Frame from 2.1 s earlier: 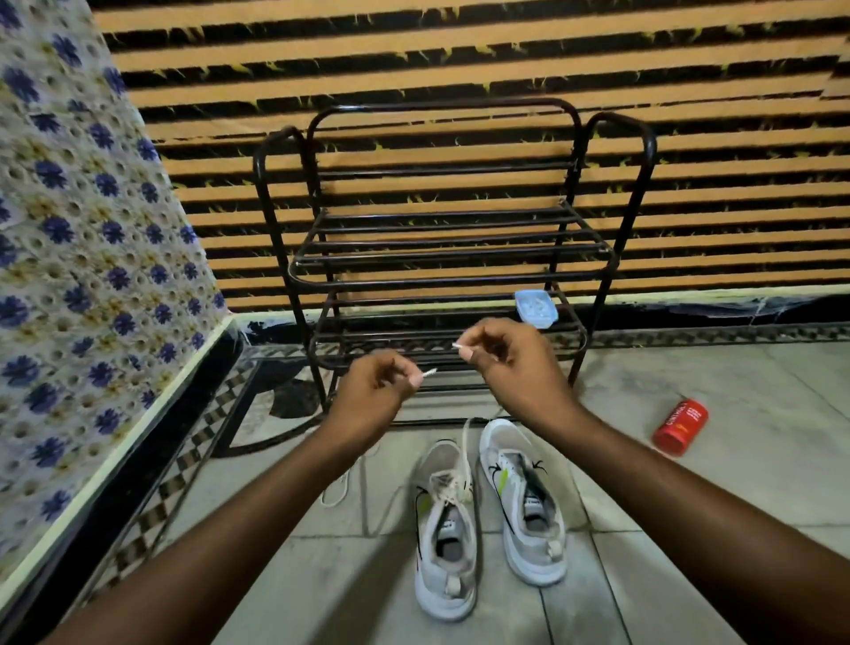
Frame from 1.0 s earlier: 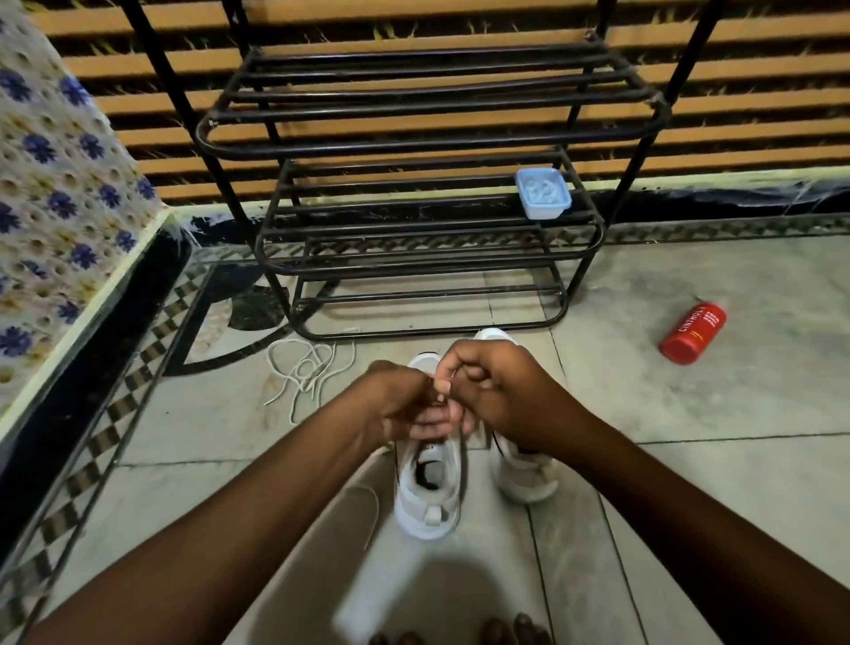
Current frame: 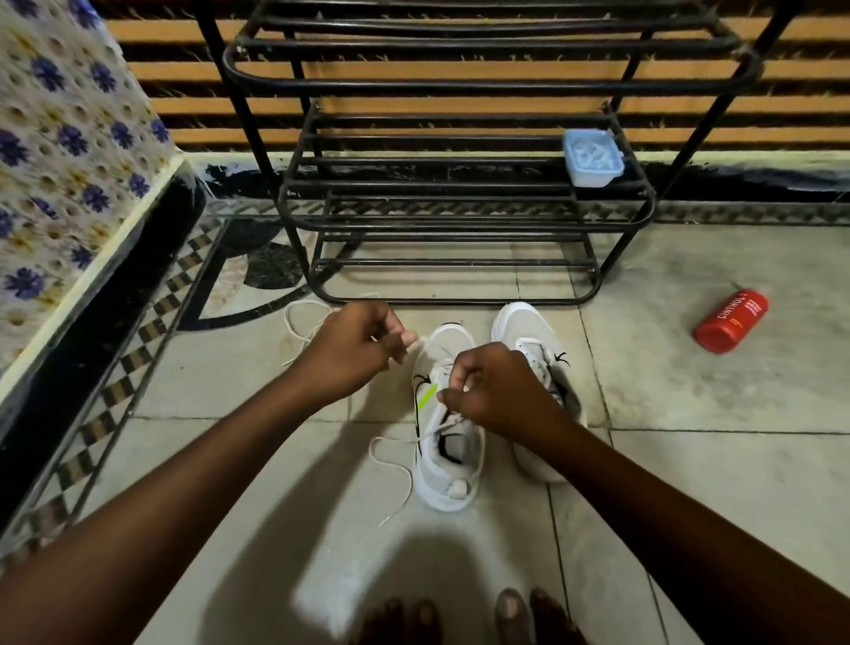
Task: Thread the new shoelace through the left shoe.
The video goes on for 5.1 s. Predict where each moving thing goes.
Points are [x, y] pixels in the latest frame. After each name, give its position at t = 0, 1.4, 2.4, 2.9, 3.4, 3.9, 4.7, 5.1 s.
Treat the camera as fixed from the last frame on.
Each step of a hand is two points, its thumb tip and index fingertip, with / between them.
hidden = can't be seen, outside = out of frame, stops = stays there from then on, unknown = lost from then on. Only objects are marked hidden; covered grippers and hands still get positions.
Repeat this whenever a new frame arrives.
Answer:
white shoelace: [422, 412] [461, 365] [461, 381] [457, 385] [461, 380] [459, 383] [458, 391] [460, 395]
left hand: [409, 335]/[396, 346] [454, 345]/[444, 341] [412, 354]/[405, 360] [370, 379]/[366, 375] [445, 384]/[448, 378] [432, 364]/[422, 359] [386, 386]/[383, 390] [385, 389]/[382, 397]
right hand: [445, 399]/[459, 401] [470, 336]/[473, 333] [477, 347]/[486, 346] [481, 363]/[486, 360] [492, 366]/[490, 359] [493, 359]/[496, 364] [557, 385]/[581, 401] [567, 404]/[582, 410]

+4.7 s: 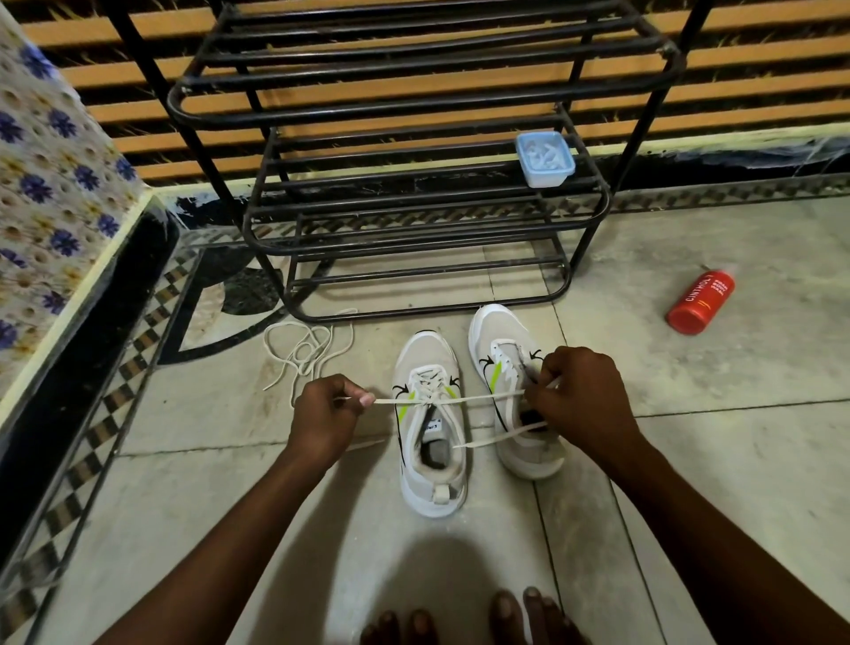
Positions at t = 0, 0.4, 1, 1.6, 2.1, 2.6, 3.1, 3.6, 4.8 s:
white shoelace: [434, 399] [437, 402] [436, 403] [437, 403] [438, 396] [438, 372] [434, 376] [432, 377] [434, 390]
left hand: [365, 400]/[363, 405] [366, 403]/[363, 412] [365, 405]/[359, 413] [370, 411]/[362, 420] [397, 355]/[406, 388] [420, 370]/[420, 356] [425, 379]/[420, 358] [425, 368]/[415, 352] [374, 347]/[366, 353]
right hand: [530, 383]/[553, 397] [541, 401]/[556, 405] [544, 401]/[555, 406] [548, 402]/[556, 407] [478, 374]/[477, 387] [449, 341]/[440, 327] [453, 353]/[441, 346] [426, 364]/[431, 352] [463, 371]/[452, 365]

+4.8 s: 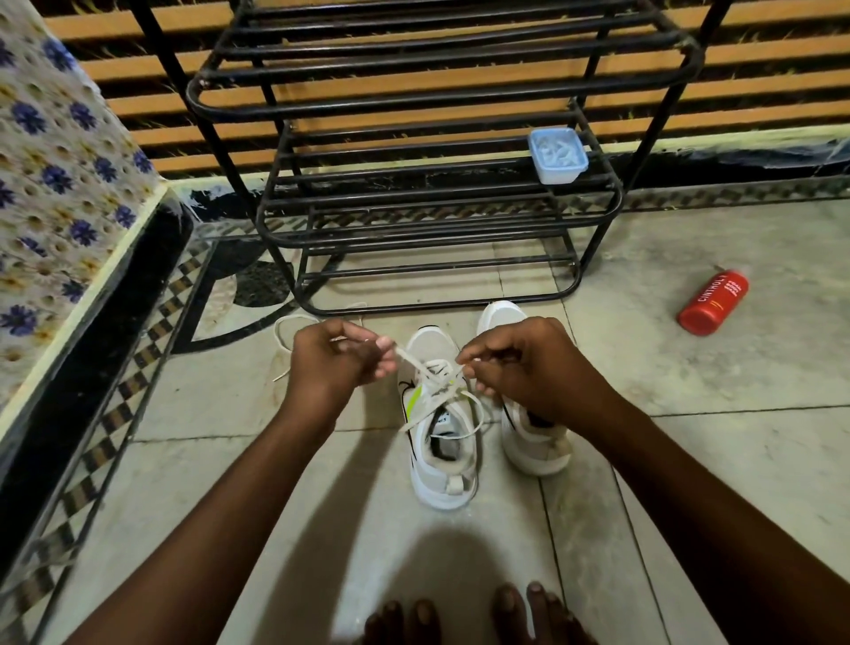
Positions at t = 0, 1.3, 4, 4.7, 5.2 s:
white shoelace: [442, 383] [438, 361] [437, 400] stops
left hand: [384, 340]/[376, 345] [446, 360]/[430, 358] [340, 428]/[333, 423] [331, 414]/[329, 415] [326, 438]/[325, 425]
right hand: [472, 365]/[462, 359] [451, 342]/[441, 334] [554, 398]/[549, 394] stops

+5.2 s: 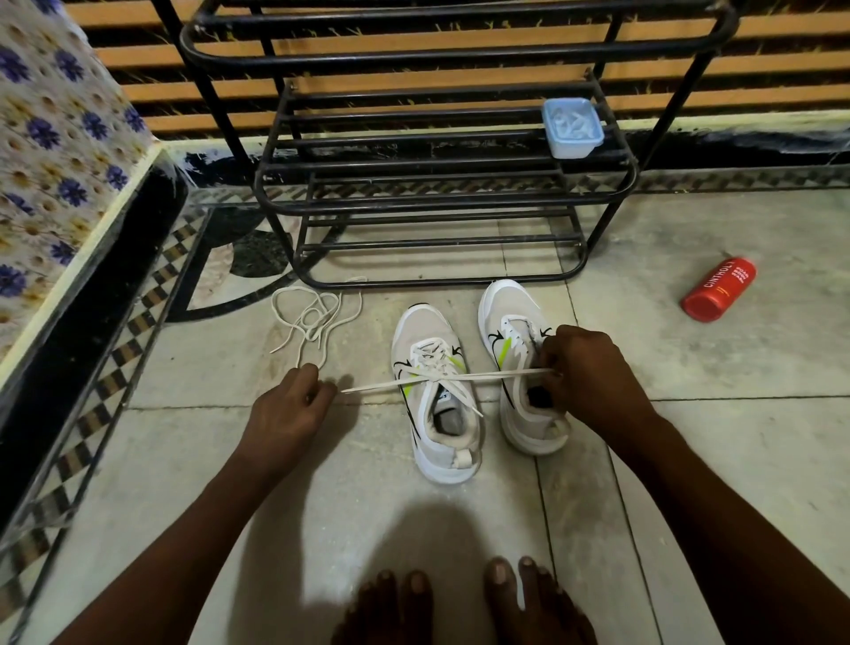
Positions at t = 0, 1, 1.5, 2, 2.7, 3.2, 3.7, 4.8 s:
white shoelace: [438, 376] [439, 378] [393, 378] stops
white shoelace: [316, 317] [316, 317] [316, 317] [316, 317] [340, 340] [349, 351] [333, 341] [347, 355]
left hand: [324, 411]/[322, 399] [352, 407]/[362, 390] [431, 408]/[412, 387] [332, 372]/[332, 362] [348, 356]/[350, 358] [346, 335]/[346, 334] [303, 335]/[308, 333] [331, 342]/[328, 333]
right hand: [551, 383]/[550, 374] [537, 368]/[550, 367] [456, 407]/[465, 387] [423, 373]/[443, 345] [400, 337]/[390, 345] [347, 358]/[348, 347] [373, 337]/[372, 295] [340, 368]/[345, 376]

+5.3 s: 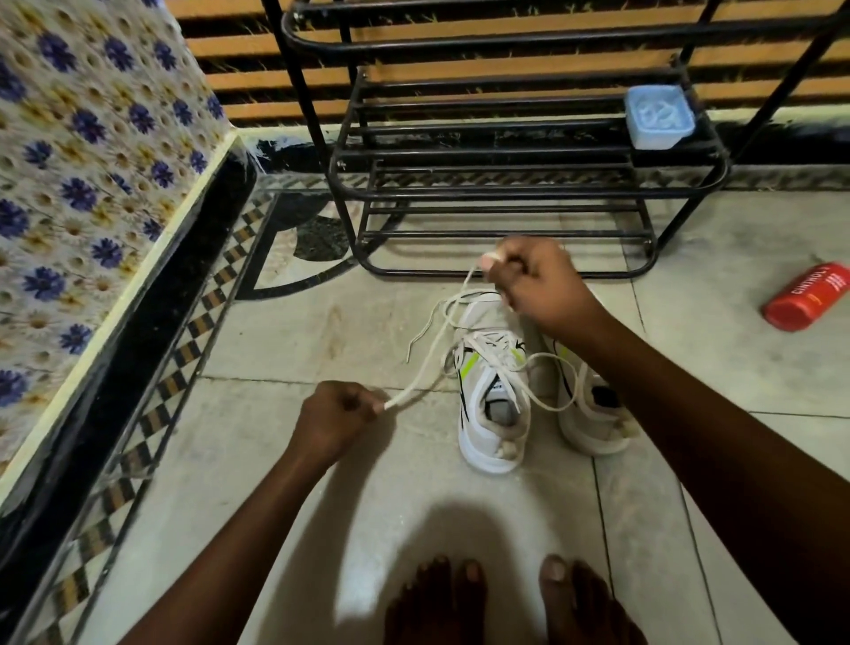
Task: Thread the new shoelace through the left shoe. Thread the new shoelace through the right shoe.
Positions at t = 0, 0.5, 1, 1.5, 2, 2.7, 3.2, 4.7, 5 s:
white shoelace: [442, 330] [432, 355] [411, 368] [396, 394] [394, 403] [413, 423] [415, 443] [591, 492] [588, 477]
left hand: [378, 407]/[383, 409] [388, 416]/[391, 423] [368, 412]/[372, 420] [367, 397]/[372, 417] [382, 386]/[376, 414] [395, 416]/[396, 414] [414, 475]/[404, 429] [584, 417]/[590, 410] [524, 508]/[548, 501]
right hand: [483, 260]/[492, 281] [461, 282]/[464, 288] [468, 296]/[466, 296] [478, 304]/[477, 307] [493, 298]/[489, 302] [492, 376]/[484, 384] [497, 388]/[479, 380] [664, 380]/[667, 368] [649, 386]/[646, 375]

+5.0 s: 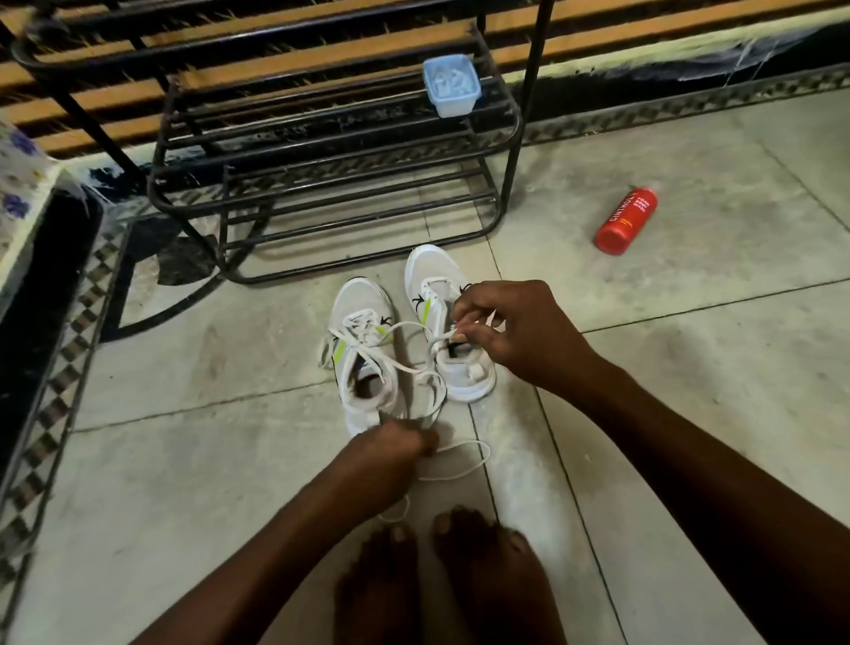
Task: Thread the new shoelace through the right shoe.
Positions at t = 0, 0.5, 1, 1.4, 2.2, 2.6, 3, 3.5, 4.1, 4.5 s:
white shoelace: [436, 423] [439, 415] [439, 404] [419, 407] [423, 403] [424, 404] [423, 406] [425, 408] [423, 424] [422, 431]
left hand: [404, 467]/[427, 454] [415, 437]/[418, 437] [443, 368]/[426, 347] [427, 316]/[424, 322] [442, 283]/[435, 279] [431, 286]/[446, 287] [435, 287]/[451, 289] [444, 293]/[457, 293] [453, 308]/[455, 297] [452, 307]/[453, 294]
right hand: [466, 330]/[459, 321] [459, 339]/[450, 333] [455, 339]/[452, 327] [442, 305]/[437, 296] [446, 295]/[456, 297] [471, 297]/[462, 279] [470, 299]/[466, 278] [478, 306]/[469, 283] [471, 319]/[475, 302] [471, 328]/[477, 300]

